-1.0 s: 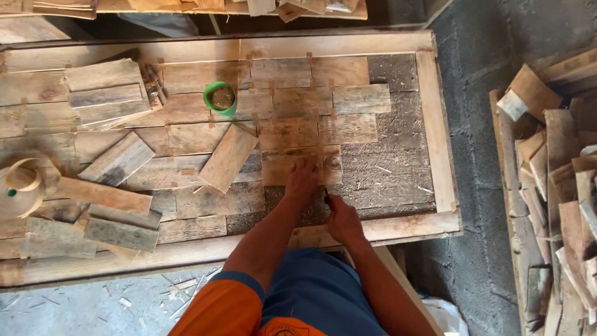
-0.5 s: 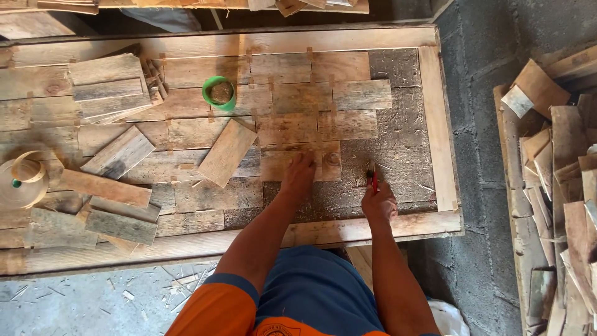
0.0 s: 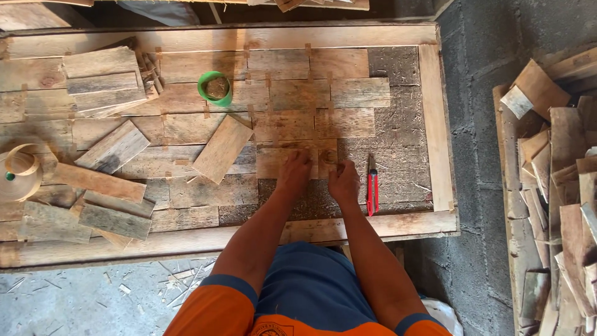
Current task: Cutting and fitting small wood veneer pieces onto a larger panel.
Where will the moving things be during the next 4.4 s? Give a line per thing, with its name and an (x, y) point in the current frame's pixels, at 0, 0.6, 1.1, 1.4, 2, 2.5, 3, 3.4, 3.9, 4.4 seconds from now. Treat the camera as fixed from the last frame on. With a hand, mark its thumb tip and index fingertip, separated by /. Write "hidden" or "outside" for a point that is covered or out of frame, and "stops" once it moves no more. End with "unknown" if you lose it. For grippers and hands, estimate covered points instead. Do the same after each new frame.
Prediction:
rectangular tan veneer piece: (285, 162) (286, 164) (285, 166) (281, 165) (278, 167) (282, 157) (303, 174) (310, 186) (304, 187) (307, 177)
small knotted veneer offcut: (327, 165) (342, 203) hidden hidden hidden hidden hidden hidden hidden hidden
left hand: (303, 174)/(309, 166) (304, 172)/(309, 165) (292, 194)/(290, 187) (285, 203)/(283, 184) (291, 212)/(284, 188) (289, 206)/(278, 184) (287, 187)/(285, 178) (322, 197)/(294, 168) (316, 190)/(294, 167) (319, 200)/(280, 165)
right hand: (332, 171)/(341, 165) (349, 200)/(348, 200) (305, 171)/(305, 164) (285, 168)/(278, 148) (285, 167)/(279, 145) (284, 170)/(291, 155) (320, 176)/(323, 168) (313, 193)/(318, 190) (305, 193)/(309, 187) (325, 179)/(331, 178)

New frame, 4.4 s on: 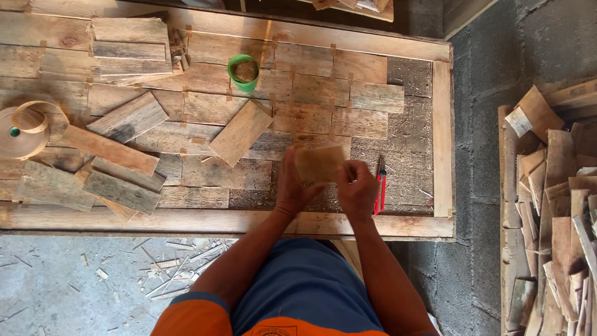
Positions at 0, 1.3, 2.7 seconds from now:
red utility knife: (381, 187) (381, 187) (332, 152)
rectangular tan veneer piece: (319, 163) (296, 152) (291, 154)
left hand: (327, 188)/(295, 148) (270, 161)/(268, 149) (310, 165)/(311, 155)
right hand: (336, 167)/(341, 167) (316, 165)/(325, 154) (329, 159)/(333, 145)

